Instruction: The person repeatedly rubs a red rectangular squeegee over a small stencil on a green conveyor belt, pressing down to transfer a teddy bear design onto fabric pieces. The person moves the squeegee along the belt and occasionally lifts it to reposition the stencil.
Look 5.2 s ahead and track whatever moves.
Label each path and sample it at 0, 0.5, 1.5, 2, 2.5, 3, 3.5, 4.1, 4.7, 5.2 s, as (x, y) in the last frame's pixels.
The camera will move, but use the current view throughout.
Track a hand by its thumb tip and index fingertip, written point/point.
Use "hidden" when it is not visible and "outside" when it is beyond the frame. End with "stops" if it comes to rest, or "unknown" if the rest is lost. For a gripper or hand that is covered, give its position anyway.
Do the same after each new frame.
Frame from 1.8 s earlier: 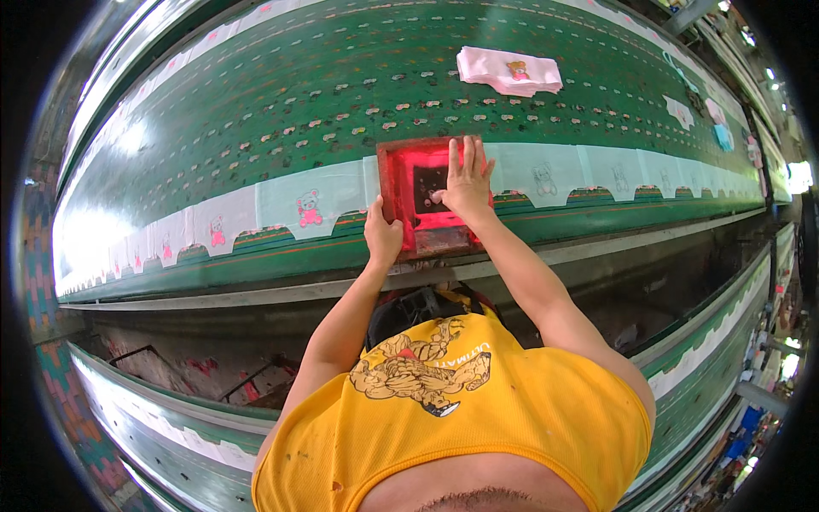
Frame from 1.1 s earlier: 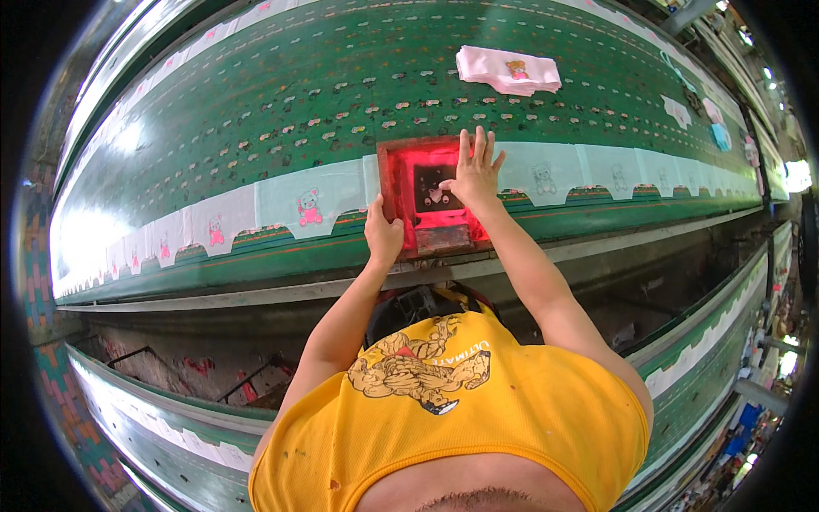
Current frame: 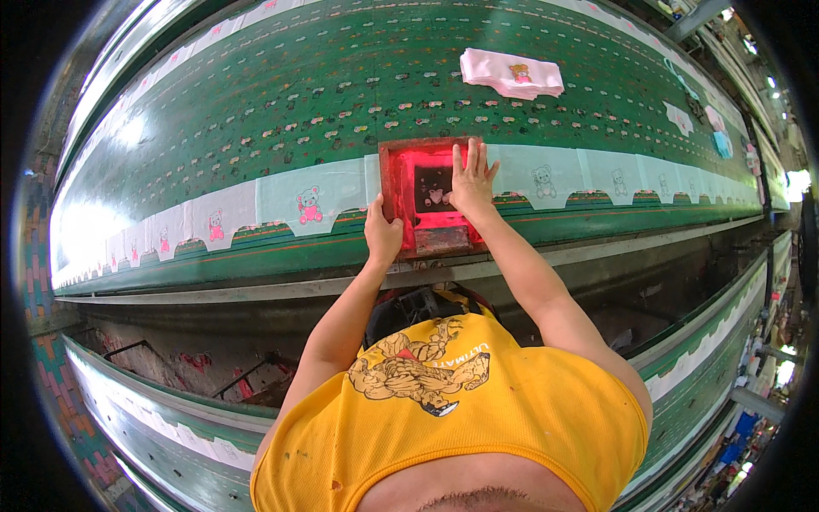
small brown squeegee: (442, 239) (442, 239) (442, 239) (442, 239) (442, 239) (442, 239) (442, 239) (437, 234) (436, 231) (434, 163)
right hand: (449, 196)/(460, 144) (448, 192)/(464, 139) (445, 169)/(475, 135) (478, 153)/(487, 169) (481, 165)/(490, 169) (483, 170)/(489, 183) (488, 211)/(494, 218) (449, 243)/(447, 231) (454, 234)/(444, 225) (445, 163)/(441, 156)

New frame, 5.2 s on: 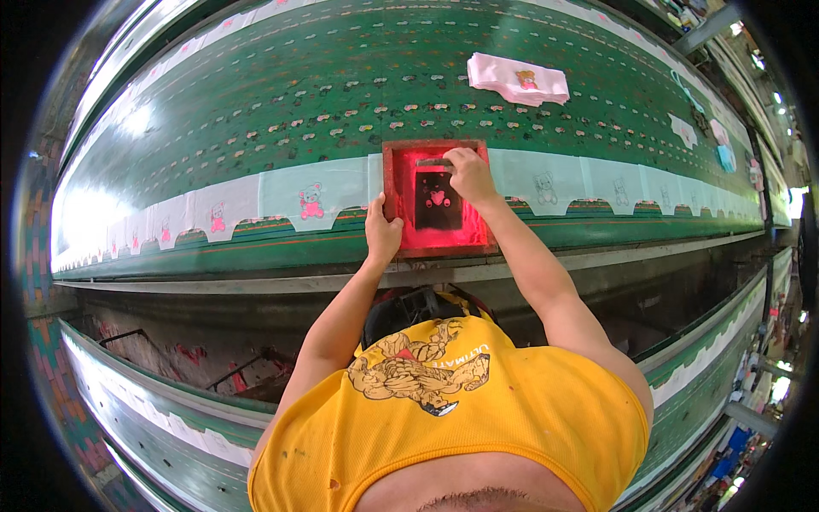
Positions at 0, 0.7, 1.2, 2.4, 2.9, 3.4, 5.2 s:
red wooden screen-printing frame: (439, 198) (438, 198) (436, 194) (533, 194) (531, 194) (534, 195) (540, 195)
small brown squeegee: (438, 165) (439, 224) (443, 234) (530, 231) (538, 230) (534, 180) (545, 235)
left hand: (394, 218)/(380, 193) (395, 217)/(381, 193) (395, 215)/(382, 190) (494, 212)/(482, 188) (495, 211)/(483, 187) (498, 214)/(487, 189) (504, 212)/(497, 186)
right hand: (449, 166)/(445, 158) (458, 230)/(448, 218) (484, 215)/(497, 211) (571, 218)/(575, 213) (551, 247)/(549, 229) (550, 186)/(546, 176) (560, 172)/(591, 147)

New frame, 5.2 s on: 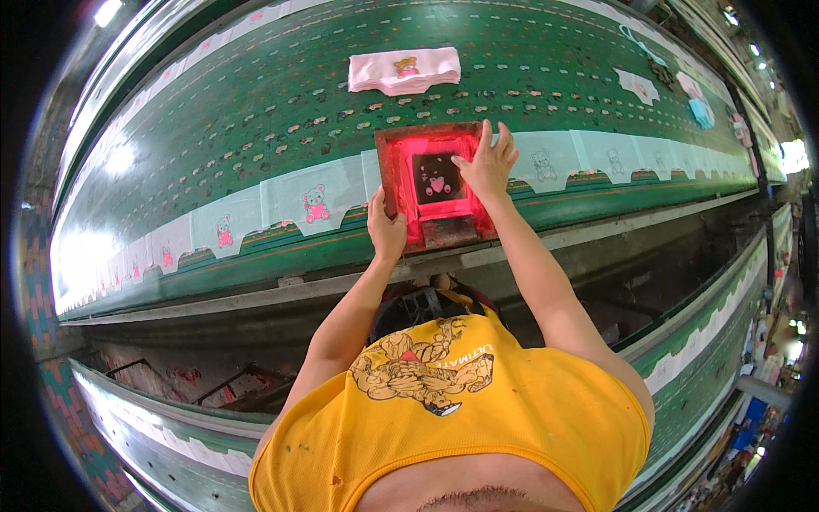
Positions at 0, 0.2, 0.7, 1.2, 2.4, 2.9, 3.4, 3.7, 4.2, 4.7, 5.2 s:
red wooden screen-printing frame: (436, 187) (436, 186) (436, 187) (496, 165) (536, 173) (529, 175) (532, 176) (533, 176) (531, 174) (554, 167) (601, 167)
small brown squeegee: (449, 230) (449, 230) (448, 231) (510, 208) (552, 209) (546, 197) (533, 140) (545, 197) (553, 210) (565, 207) (611, 201)
left hand: (398, 212)/(384, 187) (400, 213)/(384, 187) (398, 214)/(383, 188) (458, 191)/(446, 166) (496, 195)/(480, 173) (499, 195)/(482, 174) (499, 197)/(484, 174) (500, 197)/(485, 175) (500, 194)/(484, 172) (522, 188)/(511, 164) (578, 183)/(569, 163)
right hand: (457, 157)/(486, 122) (445, 157)/(472, 116) (492, 193)/(495, 199) (548, 184)/(549, 175) (578, 189)/(581, 179) (556, 202)/(552, 192) (542, 144)/(538, 137) (558, 203)/(552, 193) (565, 219)/(563, 201) (593, 189)/(595, 183) (630, 188)/(630, 183)

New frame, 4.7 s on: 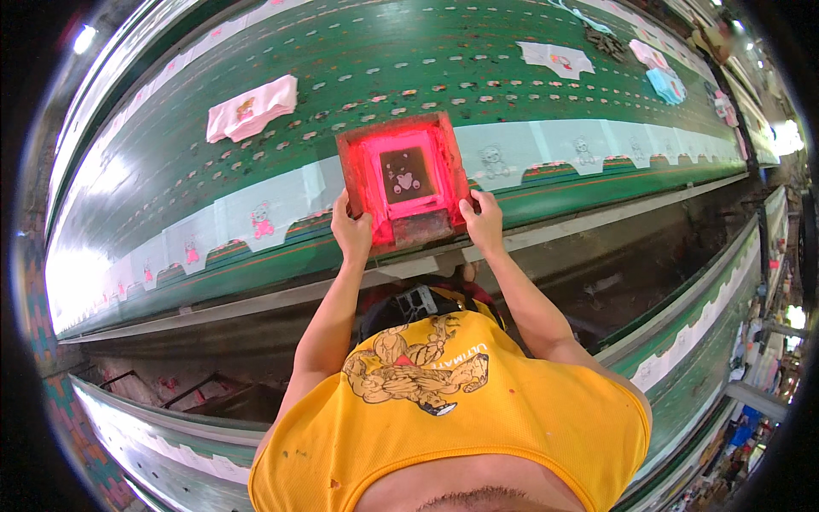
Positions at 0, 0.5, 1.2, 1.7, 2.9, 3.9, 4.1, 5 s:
red wooden screen-printing frame: (404, 182) (484, 169) (483, 171) (486, 172) (488, 169) (570, 158) stops
small brown squeegee: (421, 228) (500, 211) (507, 209) (491, 162) (503, 210) (589, 192) stops
left hand: (365, 213)/(349, 188) (447, 195)/(433, 172) (446, 196)/(429, 174) (449, 197)/(432, 174) (450, 195)/(433, 173) (542, 178)/(531, 158) stops
right hand: (462, 201)/(472, 192) (533, 190)/(539, 183) (516, 230)/(516, 206) (504, 167)/(498, 158) (533, 201)/(539, 176) (604, 183)/(606, 172) (604, 185)/(606, 175) (580, 154)/(593, 115)

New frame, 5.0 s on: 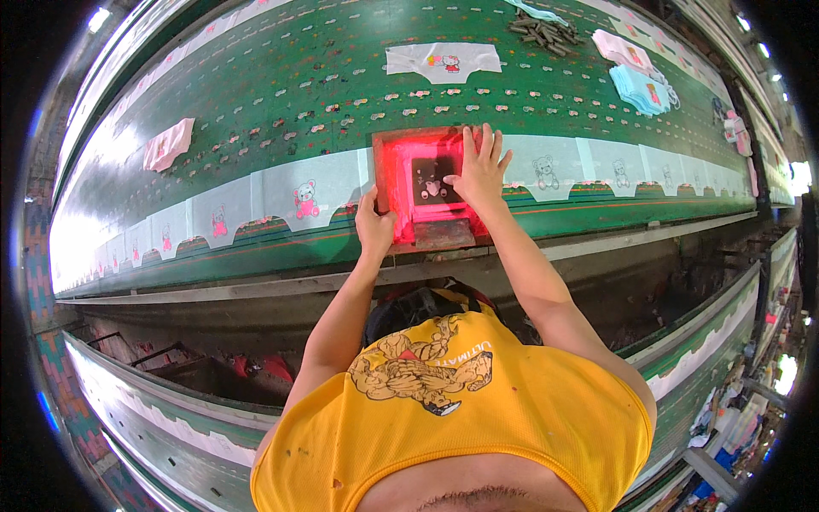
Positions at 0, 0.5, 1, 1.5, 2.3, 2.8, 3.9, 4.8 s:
small brown squeegee: (443, 233) (443, 233) (443, 233) (443, 233) (443, 233) (443, 233) (432, 163) (438, 227)
right hand: (449, 180)/(468, 129) (438, 183)/(452, 128) (431, 189)/(438, 135) (440, 177)/(460, 129) (464, 151)/(494, 124) (490, 215)/(501, 209) (443, 168)/(438, 159) (453, 239)/(448, 225)

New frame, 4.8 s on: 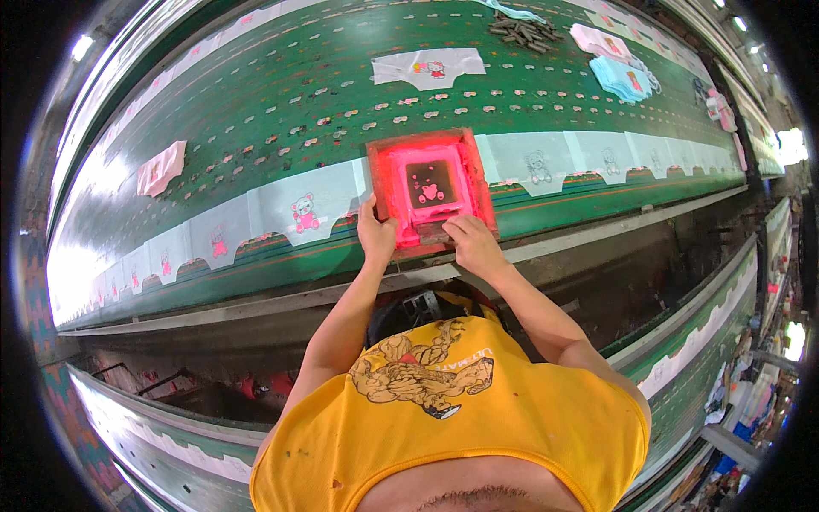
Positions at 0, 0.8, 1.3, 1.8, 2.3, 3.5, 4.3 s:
red wooden screen-printing frame: (430, 192) (503, 170) (526, 174) (524, 175) (524, 177) (528, 175) (596, 166)
small brown squeegee: (438, 230) (516, 213) (535, 214) (542, 212) (525, 156) (538, 214) (601, 201)
left hand: (392, 217)/(377, 195) (469, 197)/(456, 171) (490, 194)/(475, 174) (488, 196)/(475, 175) (493, 198)/(479, 179) (498, 195)/(487, 175) (572, 183)/(562, 161)
right hand: (454, 241)/(448, 227) (552, 191)/(556, 185) (567, 192)/(569, 187) (552, 224)/(549, 208) (538, 162)/(535, 153) (572, 189)/(573, 188) (626, 184)/(624, 183)

